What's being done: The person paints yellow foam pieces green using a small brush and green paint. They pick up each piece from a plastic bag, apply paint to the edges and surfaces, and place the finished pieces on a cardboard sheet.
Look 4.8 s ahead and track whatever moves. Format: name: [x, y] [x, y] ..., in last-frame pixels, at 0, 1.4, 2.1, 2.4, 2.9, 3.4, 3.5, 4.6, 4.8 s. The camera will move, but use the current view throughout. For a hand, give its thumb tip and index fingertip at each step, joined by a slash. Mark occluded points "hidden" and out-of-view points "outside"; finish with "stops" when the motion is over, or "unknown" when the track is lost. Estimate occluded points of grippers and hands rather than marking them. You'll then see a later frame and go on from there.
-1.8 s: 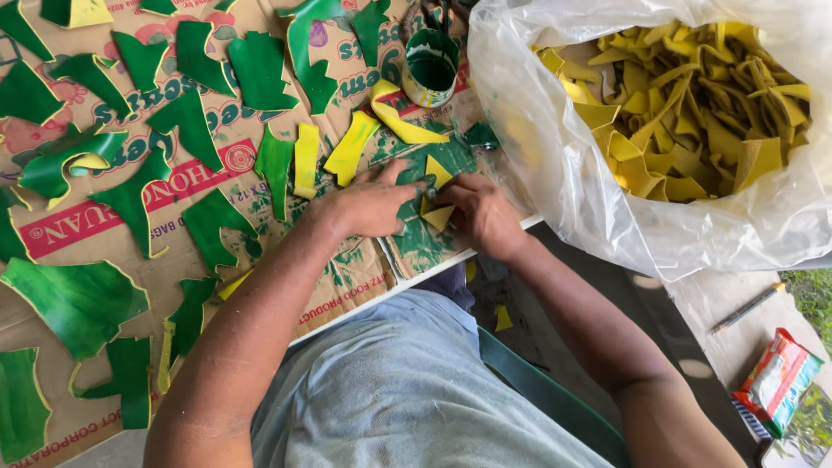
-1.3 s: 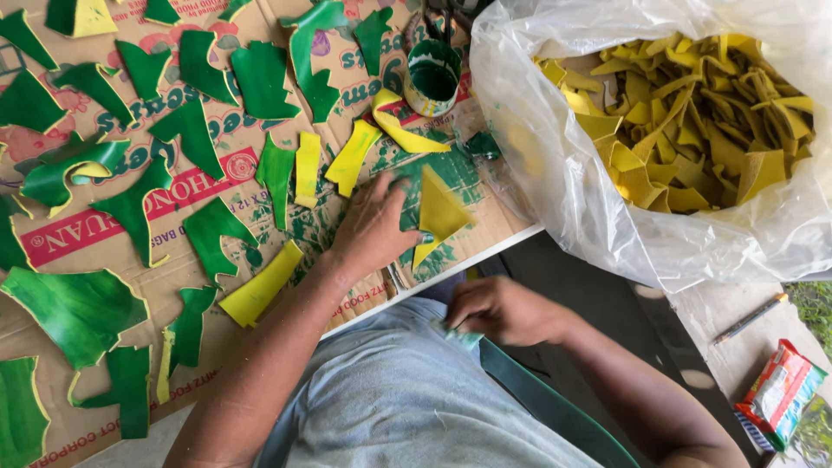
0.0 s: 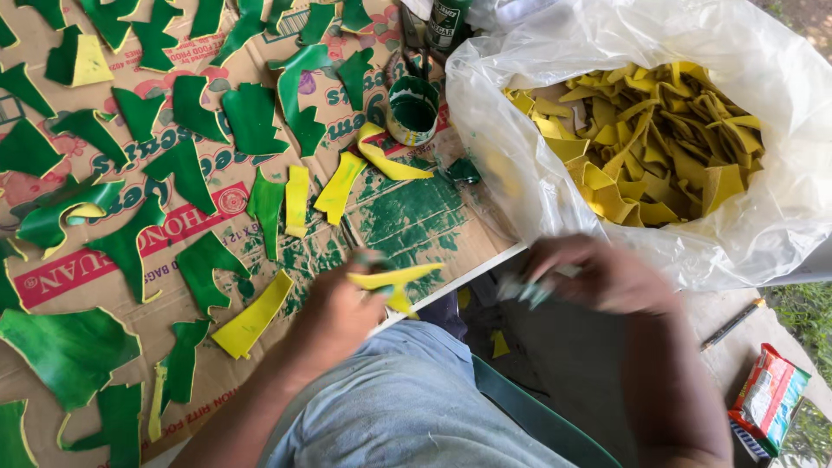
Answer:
triangular foam piece: [395, 281] [345, 282] [388, 234] [415, 225] [406, 228] [404, 228] stops
green-stained white cloth scrap: [525, 290] hidden [531, 50] stops
dark green paint-soaked wad: [462, 172] [462, 172] [462, 172] [456, 174] [459, 164] [399, 98] [395, 98] [398, 226] [381, 192]
left hand: [386, 296]/[384, 274] [337, 304]/[336, 289] [384, 263]/[378, 231] [412, 260]/[407, 209] [400, 268]/[398, 226] [397, 268]/[393, 230] [399, 268]/[393, 229] [395, 270]/[371, 212] [394, 268]/[373, 214]

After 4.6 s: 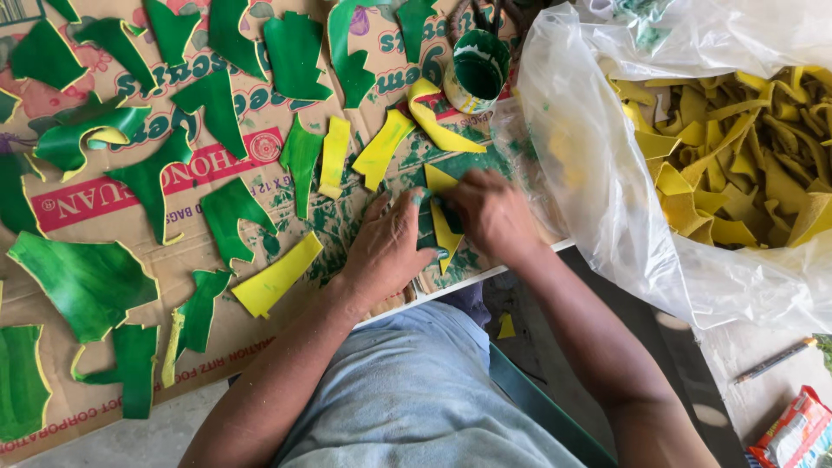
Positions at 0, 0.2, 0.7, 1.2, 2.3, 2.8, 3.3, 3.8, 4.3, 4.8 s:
triangular foam piece: [443, 214] [448, 213] [454, 203] [459, 202] [446, 222] [452, 204] [454, 207] [458, 215] [467, 220] [471, 221]
dark green paint-soaked wad: [449, 207] [435, 165] [472, 198] [440, 257] [438, 189] [456, 153] [446, 251] [447, 252] [436, 306] [506, 253]
left hand: [434, 252]/[419, 185] [433, 250]/[422, 188] [432, 252]/[428, 199] [422, 233]/[429, 200] [431, 260]/[417, 184] [430, 262]/[427, 191] [422, 242]/[433, 201] [429, 239]/[437, 199] [437, 243]/[438, 209] [437, 265]/[443, 199]
right hand: [455, 205]/[448, 194] [444, 173]/[436, 163] [485, 202]/[476, 184] [456, 272]/[443, 258] [449, 196]/[437, 184] [463, 161]/[458, 145] [460, 255]/[449, 242] [467, 266]/[447, 246] [453, 317]/[443, 305] [509, 262]/[501, 246]

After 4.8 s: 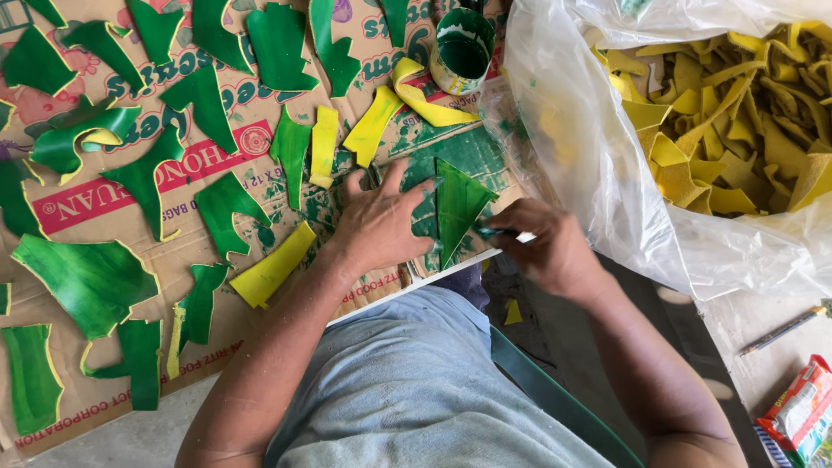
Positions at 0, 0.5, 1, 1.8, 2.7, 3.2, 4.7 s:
triangular foam piece: [458, 204] [451, 213] [444, 187] [446, 214] [455, 210] [454, 206] [441, 274]
dark green paint-soaked wad: [491, 233] [490, 178] [443, 221] [451, 191] [470, 286] [441, 253] [514, 157]
left hand: [426, 250]/[428, 184] [425, 251]/[426, 180] [425, 252]/[424, 178] [424, 252]/[422, 177] [422, 242]/[423, 185] [422, 265]/[422, 182] [434, 258]/[450, 197]
right hand: [496, 242]/[486, 226] [490, 194]/[484, 181] [464, 219]/[452, 204] [461, 194]/[455, 179] [478, 302]/[466, 286] [455, 261]/[445, 242] [515, 167]/[517, 151]

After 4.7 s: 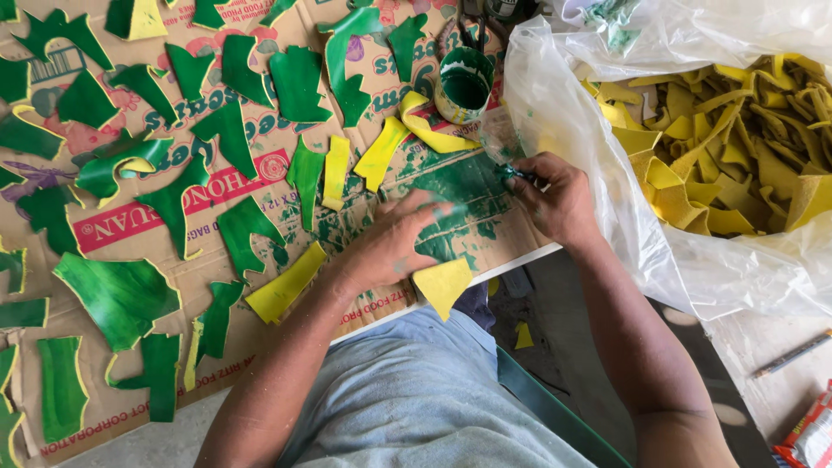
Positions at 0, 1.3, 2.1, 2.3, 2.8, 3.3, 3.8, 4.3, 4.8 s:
triangular foam piece: [442, 285] hidden [53, 275] [31, 261] [59, 224] [116, 220] stops
dark green paint-soaked wad: [512, 174] [472, 192] [506, 164] [487, 173] [480, 174] [491, 182] [516, 184] [501, 181] [470, 150]
small notched foam strip: [381, 152] [381, 152] [381, 152] [381, 152] [381, 152] [381, 152] [397, 129] [455, 212] [449, 215]
left hand: [437, 271]/[451, 212] [489, 336]/[484, 337] [70, 207]/[78, 188] [17, 207]/[17, 182] [36, 172]/[30, 148] [125, 173]/[120, 169] [387, 164]/[379, 144] [432, 227]/[422, 210] [428, 243]/[423, 220]
right hand: [513, 184]/[515, 169] [479, 200]/[479, 188] [514, 175]/[517, 171] [499, 184]/[504, 181] [486, 187]/[492, 180] [496, 191]/[498, 180] [517, 193]/[516, 181] [504, 196]/[501, 182] [483, 154]/[476, 140]

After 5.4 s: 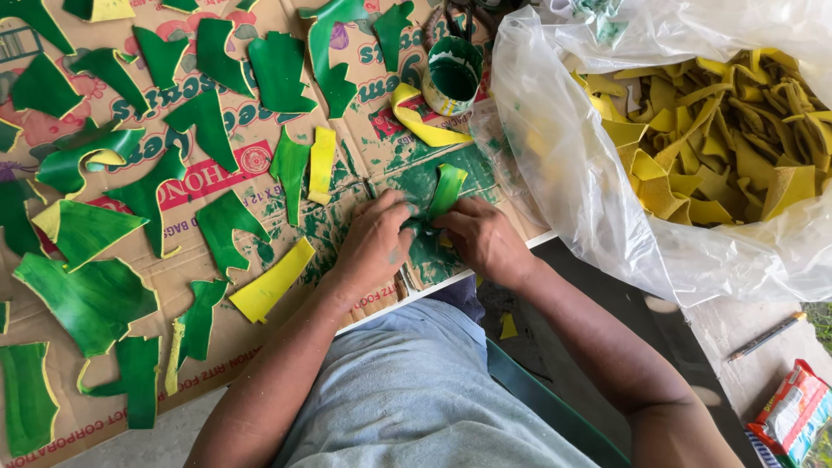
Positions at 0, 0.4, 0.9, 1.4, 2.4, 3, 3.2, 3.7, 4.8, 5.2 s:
dark green paint-soaked wad: [433, 226] [439, 221] [442, 157] [429, 219] [452, 171] [438, 204] [438, 263] [446, 185] [405, 260] [303, 278]
small notched foam strip: [445, 194] [444, 194] [442, 208] [446, 202] [440, 208] [438, 212] [440, 207] [440, 219] [145, 328] [133, 383]
wide tapered foam strip: [272, 281] [272, 281] [272, 281] [272, 281] [272, 281] [272, 281] [272, 281] [272, 281] [272, 281] [280, 308]
left hand: [415, 234]/[415, 212] [414, 236]/[413, 215] [417, 238]/[412, 218] [412, 233]/[410, 218] [416, 234]/[408, 222] [411, 235]/[406, 220] [409, 237]/[406, 223] [416, 240]/[408, 224] [203, 344]/[178, 317] [197, 381]/[158, 362]
right hand: [450, 240]/[438, 226] [456, 226]/[445, 211] [450, 169]/[443, 159] [445, 220]/[433, 208] [456, 174]/[448, 164] [445, 207]/[438, 197] [452, 268]/[440, 257] [457, 191]/[446, 180] [411, 256]/[399, 247] [321, 276]/[306, 268]

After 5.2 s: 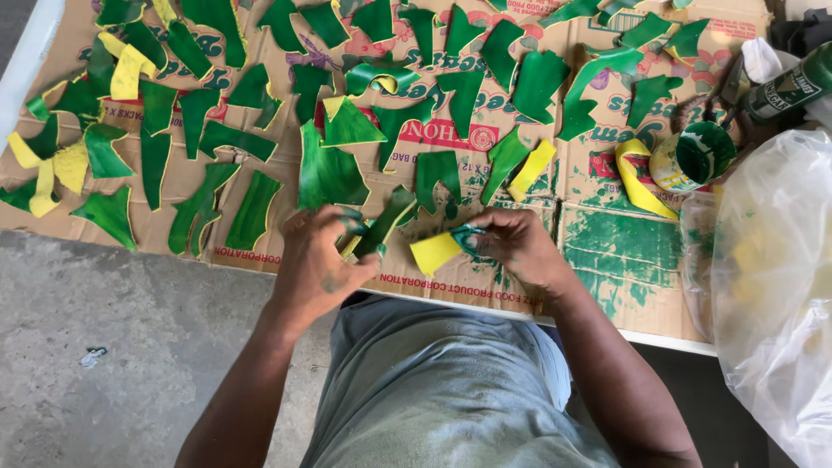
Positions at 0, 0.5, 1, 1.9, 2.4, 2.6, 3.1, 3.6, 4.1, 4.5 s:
dark green paint-soaked wad: [467, 238] [595, 248] [738, 205] [708, 135] [726, 132] [724, 226] [694, 259] outside outside outside
small notched foam strip: [385, 221] [470, 244] [519, 221] stops
wide tapered foam strip: [439, 250] [547, 246] [613, 254] [642, 260] [638, 248] [673, 205] [714, 261] outside outside outside
left hand: [376, 260]/[362, 232] [468, 295]/[456, 240] [599, 230]/[590, 229] [645, 231]/[650, 221] [640, 206]/[638, 205] [645, 189]/[644, 188] [665, 229]/[667, 225] [702, 378]/[703, 323] [699, 364]/[715, 316] [666, 424]/[698, 401]
right hand: [481, 244]/[474, 231] [599, 257]/[602, 242] [741, 214]/[744, 197] [724, 137]/[719, 141] [739, 146]/[738, 132] [745, 242]/[733, 236] [712, 270]/[708, 254] outside outside outside

